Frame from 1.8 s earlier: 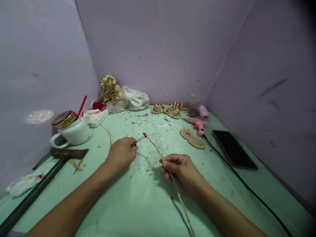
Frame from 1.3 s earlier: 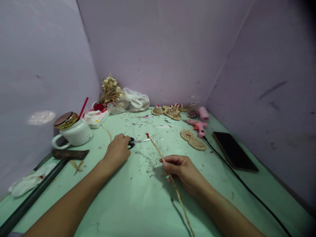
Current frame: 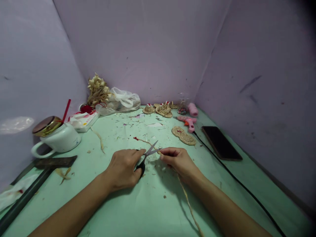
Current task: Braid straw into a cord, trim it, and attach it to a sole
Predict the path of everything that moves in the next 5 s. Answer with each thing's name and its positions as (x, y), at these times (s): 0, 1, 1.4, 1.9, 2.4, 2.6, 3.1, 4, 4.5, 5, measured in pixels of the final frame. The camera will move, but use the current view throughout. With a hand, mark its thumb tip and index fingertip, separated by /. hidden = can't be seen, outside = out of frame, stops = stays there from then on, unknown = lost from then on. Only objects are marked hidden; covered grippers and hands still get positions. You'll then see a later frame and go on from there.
braided straw cord with red tip: (180, 180) (181, 185) (179, 181) (178, 181) (173, 183) (169, 188) (164, 185) (160, 183) stops
black-handled scissors: (146, 156) (146, 160) (137, 146) (118, 141) (115, 143) stops
left hand: (138, 167)/(146, 152) (136, 170)/(148, 154) (138, 156)/(140, 146) (115, 149)/(116, 146) (138, 145)/(140, 147) (140, 148)/(141, 150) (141, 146)/(141, 149) (144, 149)/(146, 150) (151, 157)/(142, 165) (146, 151)/(143, 156)
right hand: (159, 157)/(157, 153) (157, 164)/(156, 160) (157, 162)/(155, 158) (158, 159)/(156, 153) (153, 166)/(150, 160) (149, 169)/(146, 164) (147, 163)/(144, 167) (146, 166)/(141, 171) (147, 167)/(146, 172) (146, 166)/(150, 167)

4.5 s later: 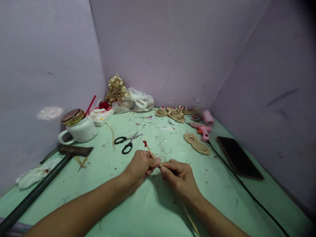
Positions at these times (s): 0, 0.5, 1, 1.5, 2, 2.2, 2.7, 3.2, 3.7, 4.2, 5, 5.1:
braided straw cord with red tip: (172, 184) (174, 184) (172, 187) (168, 188) (174, 193) (173, 196) (170, 188) (172, 188) (168, 189) (156, 194) (158, 194) (160, 195)
left hand: (166, 158)/(156, 165) (161, 152)/(156, 156) (153, 147)/(150, 154) (153, 145)/(151, 151) (164, 160)/(158, 166) (162, 157)/(158, 163) (159, 151)/(154, 158) (166, 162)/(160, 171) (160, 151)/(156, 155) (170, 170)/(164, 172) (169, 173)/(166, 173) (171, 176)/(167, 176)
right hand: (161, 168)/(158, 173) (160, 167)/(163, 168) (157, 170)/(160, 170) (159, 167)/(156, 167) (161, 169)/(163, 174) (162, 169)/(160, 173) (163, 173)/(154, 174) (162, 172)/(158, 176) (156, 172)/(154, 180) (168, 154)/(167, 158) (174, 152)/(176, 161) (175, 150)/(176, 160)

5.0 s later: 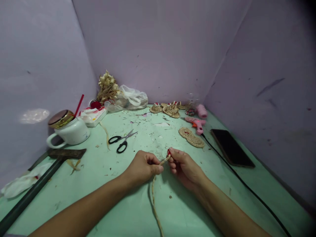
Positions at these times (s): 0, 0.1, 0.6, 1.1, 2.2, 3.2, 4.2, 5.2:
braided straw cord with red tip: (153, 192) (155, 191) (154, 193) (159, 192) (153, 189) (157, 188) (155, 172) (121, 143)
left hand: (163, 169)/(161, 170) (165, 172)/(161, 172) (162, 174)/(159, 176) (164, 182)/(163, 181) (165, 171)/(162, 177) (164, 170)/(162, 176) (143, 142)/(145, 141) (125, 130)/(122, 136)
right hand: (167, 148)/(170, 157) (168, 146)/(170, 156) (167, 154)/(169, 159) (172, 149)/(171, 154) (160, 154)/(162, 157) (163, 164)/(163, 156) (156, 172)/(149, 182) (187, 149)/(186, 153)

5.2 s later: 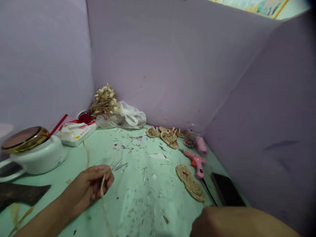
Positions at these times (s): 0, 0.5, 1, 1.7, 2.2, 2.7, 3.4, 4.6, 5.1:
braided straw cord with red tip: (102, 192) (118, 189) (126, 194) (101, 211) (128, 224) outside outside outside outside
woven straw sole with red mark: (190, 182) (188, 177) (170, 192) (176, 196) (161, 205) (173, 192) (157, 214) (161, 230) (161, 227)
left hand: (114, 168)/(108, 180) (124, 177)/(119, 196) (133, 190)/(126, 207) (109, 205)/(95, 225) (135, 212)/(131, 226) (136, 206)/(132, 217) (139, 222)/(139, 221) (144, 227)/(137, 235) (150, 228)/outside
right hand: outside (190, 177)/(193, 183) (178, 191)/(174, 176) (183, 216)/(182, 186) (164, 236)/(164, 194) (169, 215)/(173, 184) (175, 209)/(170, 182) (181, 211)/(174, 208) (170, 221)/(171, 235)

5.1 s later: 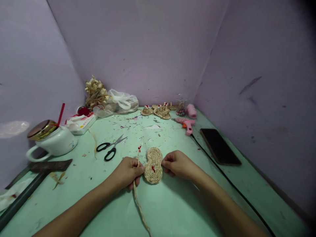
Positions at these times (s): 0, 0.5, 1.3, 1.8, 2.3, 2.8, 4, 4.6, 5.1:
braided straw cord with red tip: (135, 192) (135, 191) (135, 194) (135, 194) (135, 193) (135, 193) (207, 155) (200, 196) (189, 188)
left hand: (147, 168)/(144, 174) (145, 169)/(143, 174) (145, 172)/(144, 177) (145, 172)/(144, 177) (145, 172)/(144, 177) (146, 169)/(141, 175) (148, 147)/(149, 150) (146, 153)/(147, 155) (146, 156)/(149, 156)

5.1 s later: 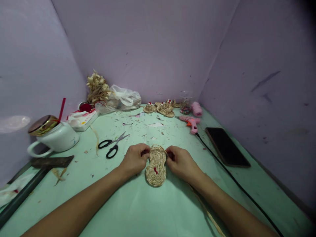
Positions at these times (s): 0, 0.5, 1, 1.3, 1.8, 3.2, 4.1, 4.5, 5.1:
braided straw cord with red tip: (194, 190) (191, 188) (190, 190) (190, 190) (188, 190) (185, 188) (187, 191) stops

